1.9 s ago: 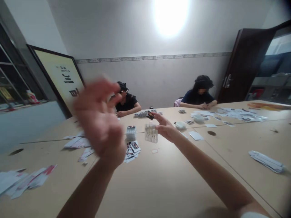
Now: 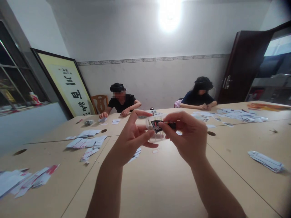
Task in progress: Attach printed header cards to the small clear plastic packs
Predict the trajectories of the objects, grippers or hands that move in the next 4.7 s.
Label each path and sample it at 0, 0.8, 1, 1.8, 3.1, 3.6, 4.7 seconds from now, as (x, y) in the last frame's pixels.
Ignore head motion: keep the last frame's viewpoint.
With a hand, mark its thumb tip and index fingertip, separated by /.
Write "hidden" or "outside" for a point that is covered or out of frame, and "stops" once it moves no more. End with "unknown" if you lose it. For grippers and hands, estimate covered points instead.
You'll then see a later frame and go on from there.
left hand: (158, 131)/(151, 119) (157, 124)/(155, 121) (157, 123)/(155, 119) stops

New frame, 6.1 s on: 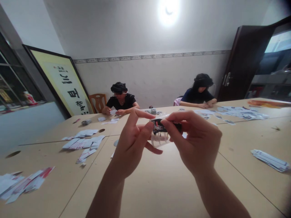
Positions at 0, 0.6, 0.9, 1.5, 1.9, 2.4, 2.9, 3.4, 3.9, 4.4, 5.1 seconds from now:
small clear plastic pack: (160, 133) (160, 132) (160, 132) (158, 125) (157, 124) (157, 125) (158, 127) (160, 128) (161, 129) (161, 129) (158, 128)
black printed header card: (165, 126) (165, 125) (164, 125) (159, 120) (159, 120) (159, 119) (158, 120) (159, 120) (160, 121) (160, 121) (157, 120)
left hand: (156, 122)/(154, 121) (163, 129)/(155, 121) (161, 127)/(154, 121) (156, 122)/(150, 120) (157, 122)/(151, 120) (155, 121)/(150, 118) (153, 118)/(143, 119) (153, 119)/(146, 120) (155, 122)/(147, 121) (154, 121)/(148, 121) (150, 118)/(145, 120)
right hand: (164, 123)/(167, 125) (165, 122)/(168, 124) (163, 122)/(166, 125) (165, 116)/(161, 119) (162, 117)/(162, 116) (161, 119)/(163, 115) (164, 119)/(171, 122) (168, 116)/(173, 121) (170, 117)/(175, 122) (169, 115)/(177, 122) (167, 111)/(170, 114)

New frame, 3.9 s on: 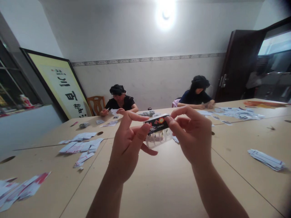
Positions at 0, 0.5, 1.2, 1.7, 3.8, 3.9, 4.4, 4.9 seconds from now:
small clear plastic pack: (158, 131) (158, 131) (155, 130) (155, 129) (127, 131) stops
black printed header card: (157, 124) (157, 123) (154, 122) (154, 121) (126, 128) (126, 128) (129, 129) (129, 128)
left hand: (152, 124)/(145, 124) (151, 124)/(145, 124) (148, 121)/(142, 122) (151, 126)/(141, 121) (123, 123)/(121, 124) (124, 125)/(122, 125) (126, 128)/(122, 127) (127, 128)/(124, 127)
right hand: (167, 119)/(172, 124) (166, 117)/(174, 124) (164, 113)/(166, 116) (163, 112)/(165, 115) (149, 174)/(137, 144) (149, 174)/(137, 144) (143, 185)/(132, 152) (142, 185)/(130, 153)

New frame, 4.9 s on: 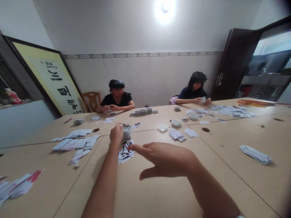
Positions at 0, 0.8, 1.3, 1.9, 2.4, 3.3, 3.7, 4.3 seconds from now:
left hand: (124, 126)/(121, 124) (126, 128)/(123, 127) (117, 120)/(115, 119) (97, 111)/(97, 110) (102, 109)/(102, 107) (116, 116)/(115, 114) (134, 136)/(132, 138) (133, 143)/(130, 142)
right hand: (139, 181)/(128, 150) (138, 181)/(126, 152) (132, 153)/(129, 143) (130, 151)/(131, 146) (130, 152)/(132, 149) (132, 140)/(133, 138) (135, 138)/(135, 137) (136, 137)/(136, 136)

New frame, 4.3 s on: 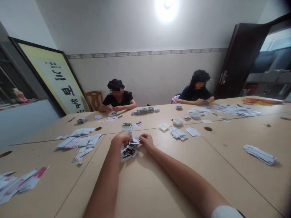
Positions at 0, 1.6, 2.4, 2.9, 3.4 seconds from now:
printed header card with white backing: (136, 140) (143, 135) stops
right hand: (137, 136)/(137, 135) (144, 131)/(145, 130) (146, 131)/(147, 130) stops

